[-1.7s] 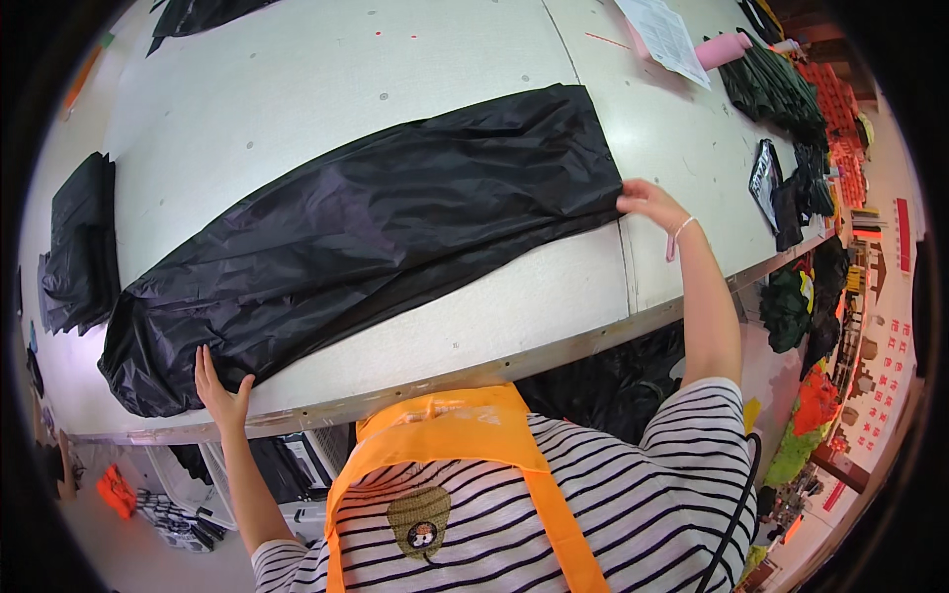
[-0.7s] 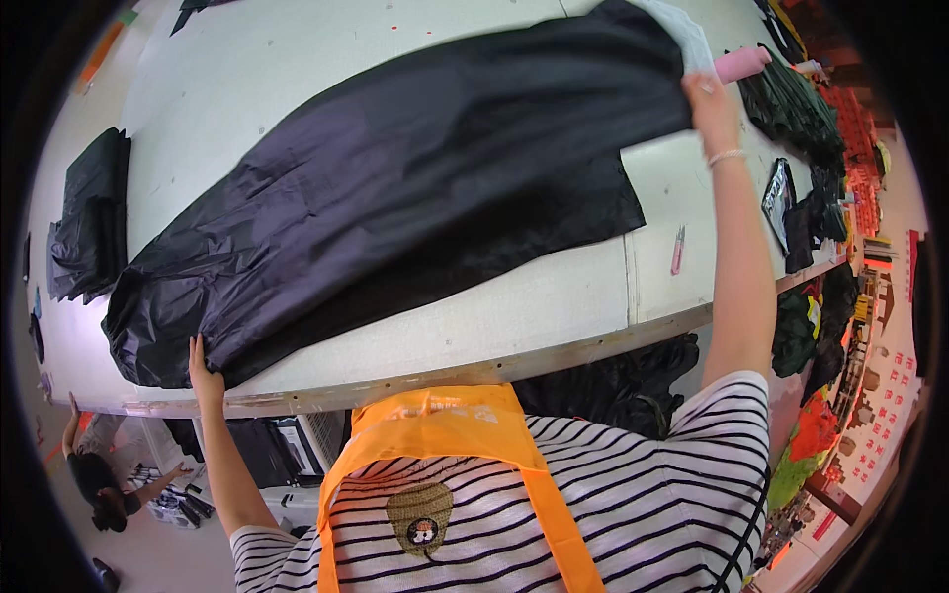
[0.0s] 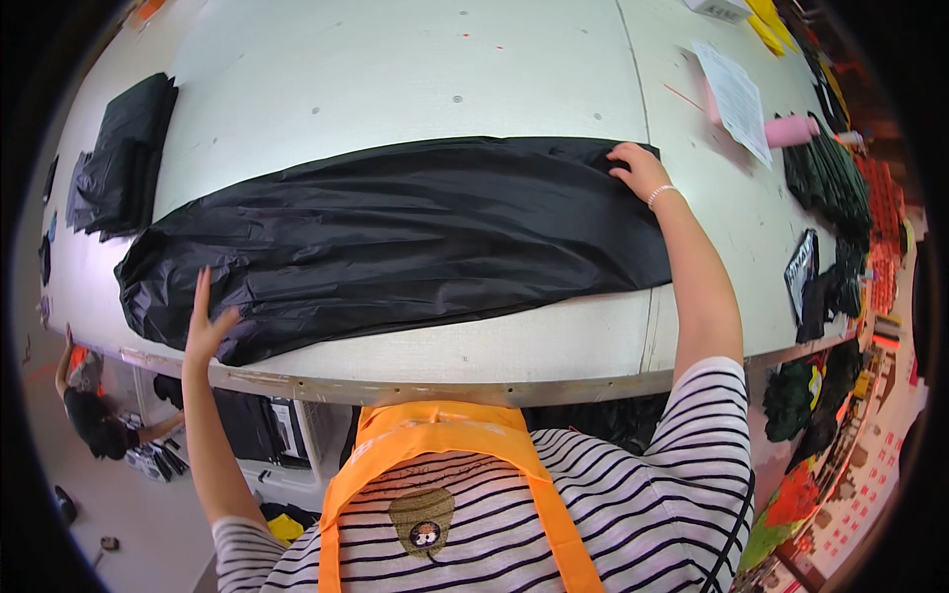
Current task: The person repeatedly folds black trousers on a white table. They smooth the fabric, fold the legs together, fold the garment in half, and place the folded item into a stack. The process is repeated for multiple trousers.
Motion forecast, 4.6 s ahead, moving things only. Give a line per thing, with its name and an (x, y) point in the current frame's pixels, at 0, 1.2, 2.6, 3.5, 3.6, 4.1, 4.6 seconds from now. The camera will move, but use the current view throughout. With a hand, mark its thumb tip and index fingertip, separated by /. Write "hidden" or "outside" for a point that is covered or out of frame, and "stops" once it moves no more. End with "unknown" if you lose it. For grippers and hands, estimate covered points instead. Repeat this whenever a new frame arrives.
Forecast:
black trousers: (400, 237) (432, 238) (266, 287) (221, 272) (247, 260) (231, 272) (291, 265)
left hand: (229, 310)/(209, 268) (269, 326)/(239, 296) (222, 375)/(200, 340) (135, 266)/(148, 268) (138, 260)/(147, 259) (204, 305)/(184, 273) (262, 328)/(240, 285)
right hand: (614, 171)/(612, 157) (609, 213)/(626, 192) (223, 216)/(243, 213) (218, 218)/(214, 192) (206, 274)/(191, 246) (197, 214)/(199, 202) (247, 257)/(244, 222)

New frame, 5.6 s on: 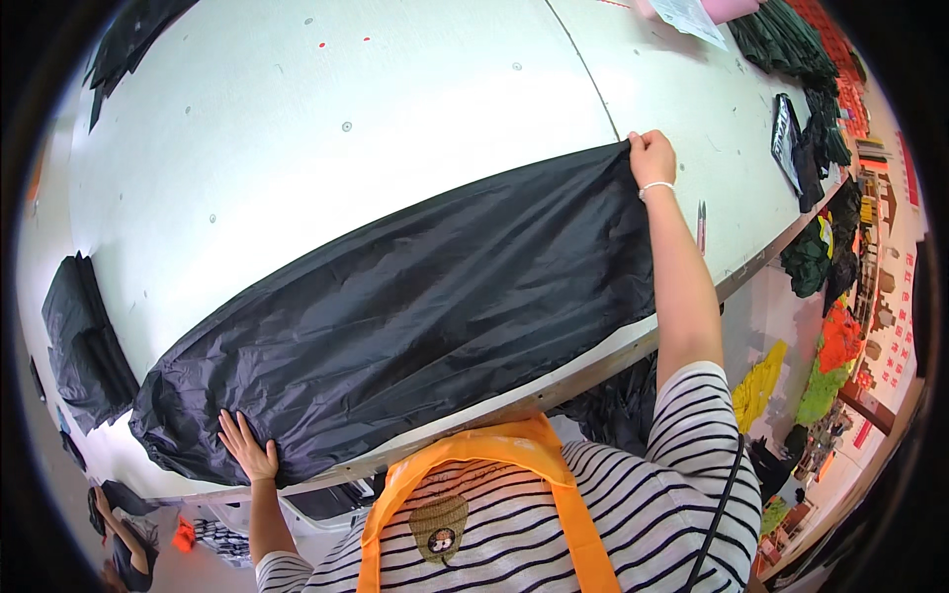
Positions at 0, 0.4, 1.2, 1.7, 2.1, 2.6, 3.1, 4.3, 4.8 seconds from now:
black trousers: (423, 311) (412, 322) (350, 367) (327, 420) (315, 407) (284, 424) (254, 440) (382, 389) (400, 363)
right hand: (634, 131)/(644, 141) (552, 221)/(562, 188) (624, 321)/(588, 298) (619, 328)/(601, 320) (581, 266)/(604, 252) (292, 459)/(263, 443) (264, 446)/(237, 429) (594, 254)/(626, 229) (584, 345)/(592, 330)

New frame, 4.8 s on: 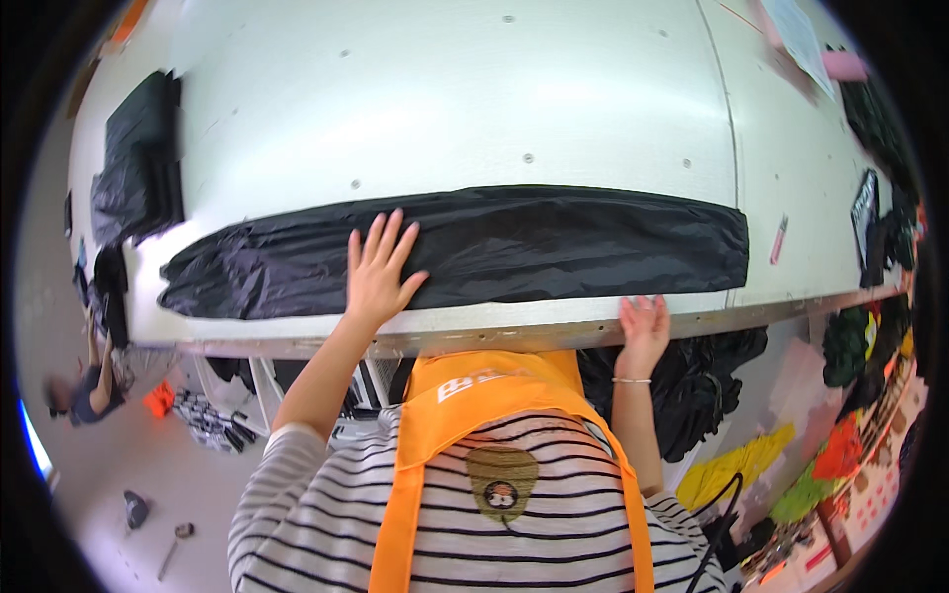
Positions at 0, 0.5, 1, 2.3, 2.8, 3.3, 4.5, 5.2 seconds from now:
black trousers: (474, 246) (404, 220) (306, 241) (320, 236) (304, 236) (312, 230) (409, 221) (438, 208)
left hand: (418, 274)/(406, 225) (525, 205)/(510, 158) (197, 265)/(216, 259) (207, 246)/(209, 265) (240, 240)/(218, 212) (332, 227)/(319, 197) (361, 259)/(344, 233) (337, 202)/(353, 208)
right hand: (653, 299)/(661, 293) (745, 141)/(776, 125) (312, 293)/(289, 277) (473, 126)/(491, 136) (430, 252)/(422, 202) (423, 225)/(439, 212) (538, 166)/(550, 140) (530, 207)/(558, 182)

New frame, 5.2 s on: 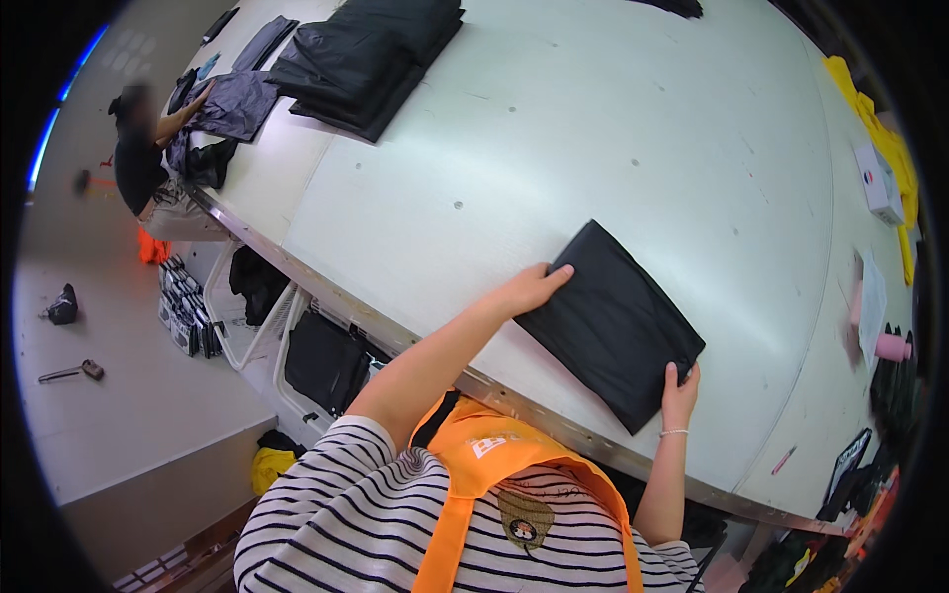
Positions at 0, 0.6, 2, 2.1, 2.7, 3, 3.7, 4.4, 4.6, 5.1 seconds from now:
black trousers: (611, 323) outside (380, 22) (380, 22) (380, 22) (380, 22) (380, 22) hidden hidden hidden
black trousers: hidden hidden hidden hidden (677, 508) (689, 560) (619, 400) (496, 310) (504, 317) (460, 271)
left hand: (566, 268)/(552, 276) outside (557, 428)/(593, 402) (559, 437)/(595, 411) (563, 431)/(599, 416) (565, 434)/(599, 415) (527, 370)/(488, 274) (348, 188)/(379, 211) (362, 211)/(379, 214) (309, 175)/(318, 173)
right hand: (670, 363)/(690, 355) (464, 10)/outside (575, 510)/(580, 515) (581, 508)/(584, 512) (682, 504)/(686, 502) outside (789, 306)/(730, 294) (627, 472)/(650, 469) (639, 469)/(654, 464) (700, 400)/(732, 368)

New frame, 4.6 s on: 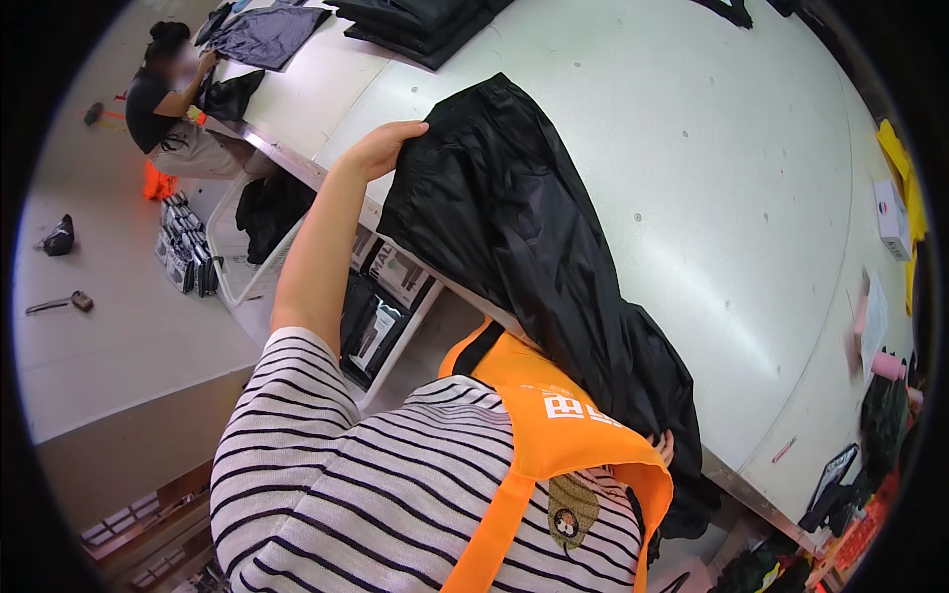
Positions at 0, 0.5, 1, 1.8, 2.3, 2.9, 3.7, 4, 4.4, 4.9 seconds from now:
black trousers: (552, 252) (526, 192) (531, 259) (526, 243) (581, 151) (514, 235) (495, 210) (509, 197) (501, 201) (511, 185)
left hand: (424, 124)/(438, 132) (370, 83)/(377, 85) (486, 156)/(444, 157) (450, 115)/(452, 122) (290, 74)/(305, 52) (303, 219)/(344, 201) (401, 71)/(384, 56) (397, 148)/(358, 137) (389, 174)/(396, 168) (405, 173)/(371, 140)
right hand: (654, 436)/(669, 434) (731, 361)/(760, 334) (635, 431)/(637, 408) (622, 424)/(630, 414) unknown

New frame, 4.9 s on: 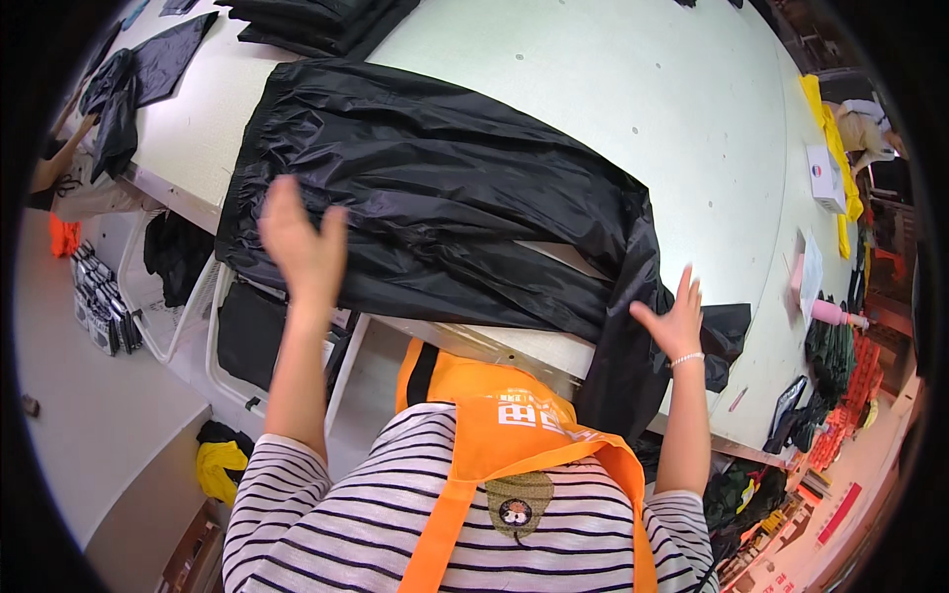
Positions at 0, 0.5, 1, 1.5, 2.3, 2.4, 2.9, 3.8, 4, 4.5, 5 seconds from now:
black trousers: (467, 215) (560, 265) (533, 259) (509, 234) (436, 212) (430, 208) (432, 208) (435, 211) (436, 214) (415, 212) (436, 236)
pink thread snips: (737, 399) (737, 399) (719, 333) (646, 183) (442, 117) (434, 113) (457, 100) (427, 115) (427, 118) (446, 214) hidden
left hand: (338, 211)/(293, 177) (477, 296)/(480, 258) (471, 298)/(473, 260) (507, 241)/(489, 223) (419, 142)/(419, 153) (420, 144)/(424, 156) (414, 138)/(412, 148) (416, 136)/(415, 144) (415, 138)/(416, 146) (292, 297)/(276, 297) (306, 285)/(322, 269)
right hand: (634, 310)/(693, 267) (718, 320)/(737, 316) (718, 392)/(717, 391) (636, 181)/(635, 175) (439, 133)/(442, 126) (428, 132)/(433, 125) (460, 119)/(471, 115) (431, 138)/(438, 126) (435, 138)/(440, 127) (464, 211)/(453, 224) (380, 287)/(382, 288)

